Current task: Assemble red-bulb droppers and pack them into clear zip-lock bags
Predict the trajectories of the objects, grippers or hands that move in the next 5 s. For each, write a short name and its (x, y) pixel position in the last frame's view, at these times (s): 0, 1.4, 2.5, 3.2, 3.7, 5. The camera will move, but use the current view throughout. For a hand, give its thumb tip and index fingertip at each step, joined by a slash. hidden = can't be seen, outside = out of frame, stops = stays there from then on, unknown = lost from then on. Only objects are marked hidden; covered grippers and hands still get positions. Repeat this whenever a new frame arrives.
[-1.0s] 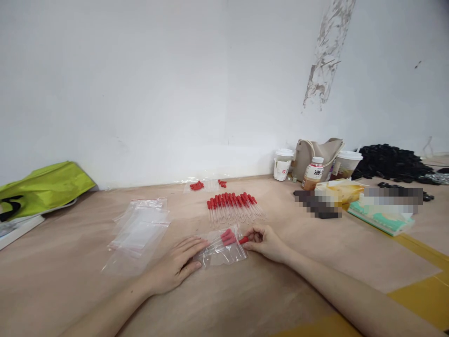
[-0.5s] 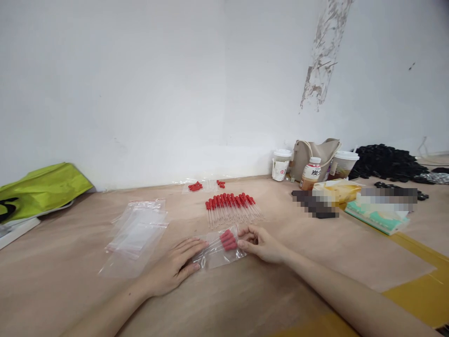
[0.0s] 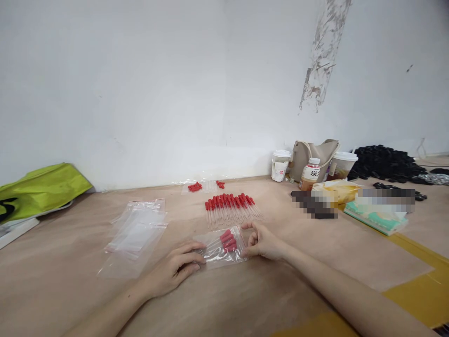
clear zip-lock bag: (222, 247) (224, 248) (222, 249) (215, 255) (208, 250) (181, 220)
red-bulb dropper: hidden (259, 224) (230, 254) (211, 264) hidden hidden
left hand: (198, 266)/(205, 266) (197, 265)/(208, 263) (198, 266)/(208, 252) (182, 255)/(196, 251) (234, 266)/(226, 246) (143, 232)/(135, 228)
right hand: (242, 255)/(243, 231) (257, 219)/(263, 208) (243, 250)/(245, 246) (246, 243)/(248, 239) (246, 244)/(250, 244) (247, 245)/(251, 245)

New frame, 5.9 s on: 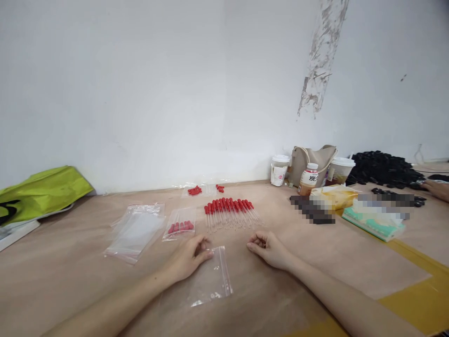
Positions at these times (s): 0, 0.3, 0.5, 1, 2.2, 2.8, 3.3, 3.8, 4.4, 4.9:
clear zip-lock bag: (207, 277) (209, 276) (211, 275) (210, 275) (225, 262) stops
red-bulb dropper: hidden hidden hidden (252, 211) (248, 213) (258, 229) (242, 246) (226, 258) (225, 266) (225, 266)
left hand: (211, 251)/(210, 247) (194, 290)/(212, 262) (199, 296)/(215, 266) (201, 293)/(215, 259) (201, 279)/(214, 265) (203, 280)/(216, 266) (200, 282)/(210, 253) (201, 281)/(210, 254) (202, 280)/(213, 265) (201, 279)/(214, 265)
right hand: (247, 246)/(249, 248) (243, 278)/(235, 263) (241, 295)/(228, 270) (246, 323)/(217, 291) (240, 212)/(240, 204) (256, 225)/(264, 211) (252, 236)/(256, 236) (239, 256)/(236, 251) (247, 216)/(247, 216) (241, 203)/(241, 202)

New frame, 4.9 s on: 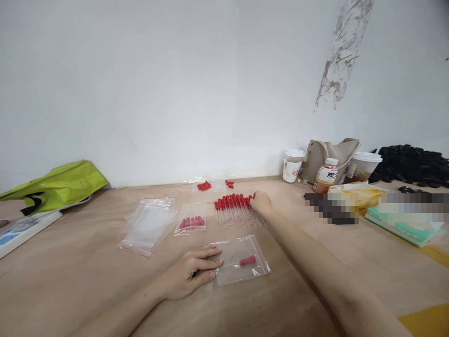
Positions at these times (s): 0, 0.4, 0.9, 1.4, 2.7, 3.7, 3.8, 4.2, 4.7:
red-bulb dropper: (258, 208) (258, 208) (273, 212) (267, 233) (239, 259) (239, 259) (239, 259) (239, 259) hidden
red-bulb dropper: hidden hidden hidden hidden (266, 208) (273, 226) (271, 227) (253, 240) (237, 254)
right hand: (252, 199)/(252, 198) (250, 199)/(252, 198) (272, 198)/(272, 203) (274, 221)/(278, 220) (269, 207)/(270, 204) (273, 219)/(279, 207) (270, 222)/(278, 212) (263, 234)/(263, 235) (253, 247)/(248, 247)

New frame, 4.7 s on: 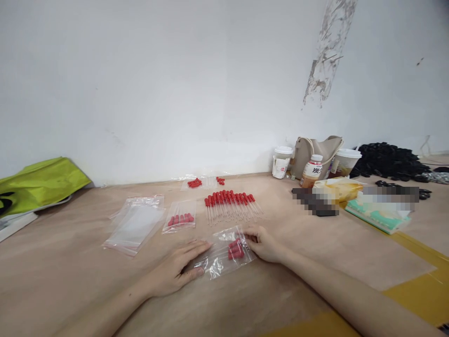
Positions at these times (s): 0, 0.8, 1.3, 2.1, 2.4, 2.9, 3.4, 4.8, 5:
red-bulb dropper: (255, 205) (255, 205) (263, 201) (251, 228) (237, 236) (224, 247) (221, 243) stops
red-bulb dropper: hidden hidden hidden (253, 205) (253, 205) (253, 205) (253, 205) (249, 227) (241, 235)
left hand: (202, 270)/(213, 246) (201, 270)/(214, 252) (202, 271)/(214, 253) (201, 270)/(213, 246) (202, 270)/(214, 245) (202, 270)/(213, 245) (201, 271)/(214, 255) (201, 270)/(214, 249) (201, 269)/(214, 248)
right hand: (241, 242)/(236, 242) (259, 204)/(261, 200) (261, 200)/(263, 193) (251, 221)/(259, 221) (241, 233)/(242, 233) (238, 235)/(240, 238) (258, 205)/(257, 203) (251, 221)/(257, 218) (247, 228)/(251, 226)

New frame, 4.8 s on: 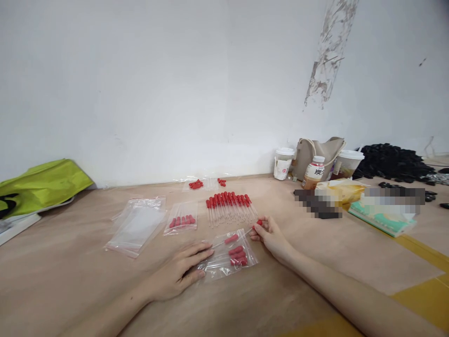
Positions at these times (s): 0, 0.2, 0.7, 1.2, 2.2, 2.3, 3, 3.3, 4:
clear zip-lock bag: (228, 255) (228, 254) (227, 258) (228, 257) (228, 255) (229, 255) (240, 232) (272, 201) (275, 207)
red-bulb dropper: (251, 229) (243, 237) (242, 241) (232, 244) (225, 249) (225, 249) hidden hidden hidden
right hand: (253, 223)/(259, 220) (249, 230)/(253, 228) (246, 239)/(250, 235) (242, 242)/(245, 237) (242, 241)/(246, 228) (242, 239)/(248, 226) (254, 217)/(249, 219) (283, 198)/(283, 195) (283, 208)/(292, 203)

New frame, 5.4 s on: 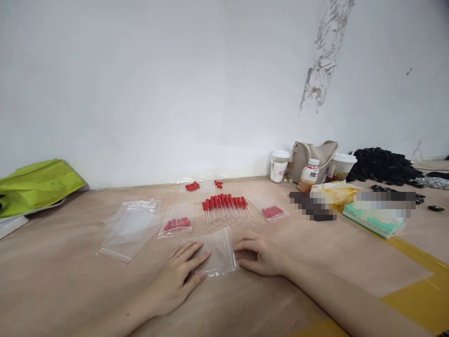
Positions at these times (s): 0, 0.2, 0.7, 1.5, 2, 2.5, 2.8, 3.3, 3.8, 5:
clear zip-lock bag: (213, 254) (217, 253) (218, 253) (224, 251) stops
red-bulb dropper: (248, 208) (248, 208) (248, 208) (248, 208) (248, 207) (247, 202) (261, 218) (246, 232) (229, 250) (224, 249)
left hand: (203, 274)/(211, 253) (206, 268)/(215, 252) (207, 267)/(216, 251) (200, 265)/(211, 253) (201, 265)/(212, 252) (200, 265)/(211, 252) (200, 266)/(211, 253) (200, 265)/(208, 242) (200, 265)/(209, 244) (201, 265)/(213, 253)
right hand: (242, 264)/(232, 254) (243, 255)/(236, 250) (245, 259)/(229, 256) (252, 259)/(248, 258) (243, 199)/(247, 200) (244, 189)/(246, 195) (264, 201)/(266, 198) (256, 221)/(262, 219) (240, 249)/(245, 245) (256, 202)/(257, 192)

